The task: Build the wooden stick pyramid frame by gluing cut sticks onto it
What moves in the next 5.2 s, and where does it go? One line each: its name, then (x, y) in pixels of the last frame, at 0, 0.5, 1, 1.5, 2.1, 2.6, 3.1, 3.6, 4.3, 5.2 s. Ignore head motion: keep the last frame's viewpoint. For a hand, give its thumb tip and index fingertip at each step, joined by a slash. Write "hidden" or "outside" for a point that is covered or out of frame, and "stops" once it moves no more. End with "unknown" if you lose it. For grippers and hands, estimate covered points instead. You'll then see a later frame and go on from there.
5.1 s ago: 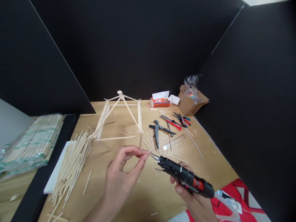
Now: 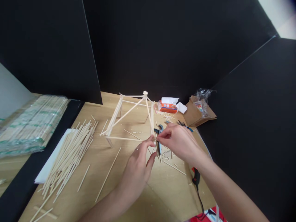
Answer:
left hand: (154, 154)/(155, 149) (154, 153)/(156, 150) (154, 154)/(156, 150) (153, 153)/(156, 150) (151, 152)/(153, 148) (150, 151)/(151, 148) (150, 151)/(151, 147) (150, 151)/(151, 147) (149, 151)/(154, 143) (148, 151)/(159, 141)
right hand: (161, 137)/(158, 141) (161, 136)/(161, 143) (162, 137)/(161, 143) (160, 136)/(159, 141) (168, 138)/(163, 133) (160, 146)/(163, 147) (158, 146)/(161, 146) (162, 146)/(167, 139) (169, 147)/(168, 141) (162, 144)/(159, 141)

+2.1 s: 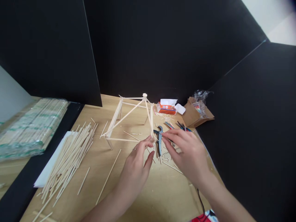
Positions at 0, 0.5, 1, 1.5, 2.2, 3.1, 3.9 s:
left hand: (151, 152)/(153, 148) (150, 151)/(151, 148) (150, 152)/(152, 147) (150, 152)/(151, 148) (150, 151)/(154, 144) (149, 152)/(159, 141) (149, 151)/(156, 139)
right hand: (167, 138)/(162, 134) (159, 146)/(163, 146) (158, 146)/(160, 146) (162, 146)/(167, 139) (169, 147)/(168, 141) (162, 144)/(159, 141) (160, 145)/(158, 139)

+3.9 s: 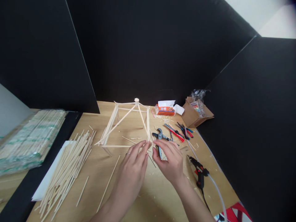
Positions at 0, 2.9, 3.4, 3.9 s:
right hand: (156, 149)/(153, 143) (161, 139)/(158, 132) (157, 139)/(153, 132) (172, 144)/(168, 143)

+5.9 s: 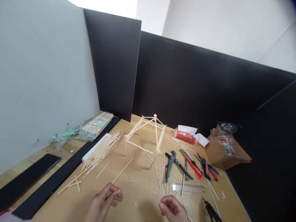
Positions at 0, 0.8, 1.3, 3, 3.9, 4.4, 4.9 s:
left hand: (120, 189)/(119, 196) (128, 157)/(121, 145) (127, 152)/(124, 150) (160, 127)/(157, 125) (148, 140)/(146, 148) unknown
right hand: (160, 201)/(162, 203) (150, 168)/(153, 159) (150, 164)/(150, 160) (157, 169)/(157, 165) (158, 170)/(157, 166) (168, 170)/(168, 165) (173, 151)/(172, 145)

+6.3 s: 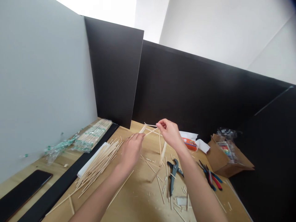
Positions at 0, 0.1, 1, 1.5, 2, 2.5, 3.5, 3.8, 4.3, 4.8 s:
wooden stick pyramid frame: (150, 145) (150, 145) (150, 145) (150, 145) (150, 145) (148, 145) (145, 151) (145, 151) (147, 145) (147, 146)
left hand: (142, 139)/(145, 136) (142, 139)/(145, 136) (157, 132)/(159, 126) (157, 129)/(158, 129) (151, 134)/(152, 126) (133, 156)/(130, 150) (155, 186)/(158, 172) (122, 173)/(120, 177) (132, 155)/(134, 157) (133, 166)/(134, 174)
right hand: (158, 124)/(157, 126) (158, 124)/(157, 126) (159, 123)/(158, 125) (157, 123)/(157, 125) (180, 131)/(177, 133) (158, 177)/(158, 168) (162, 153)/(161, 150) (163, 184)/(164, 174) (159, 162)/(158, 162) (163, 151)/(163, 149)

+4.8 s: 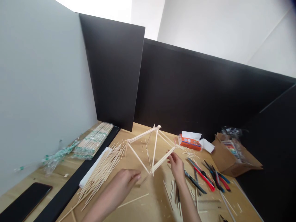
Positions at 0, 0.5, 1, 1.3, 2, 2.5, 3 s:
left hand: (140, 175)/(142, 183) (149, 135)/(152, 132) (152, 133)/(156, 129) (152, 133)/(155, 130) (150, 134)/(156, 130) stops
right hand: (169, 154)/(168, 152) (179, 152)/(181, 147) (158, 131)/(160, 122) (159, 130)/(158, 123) stops

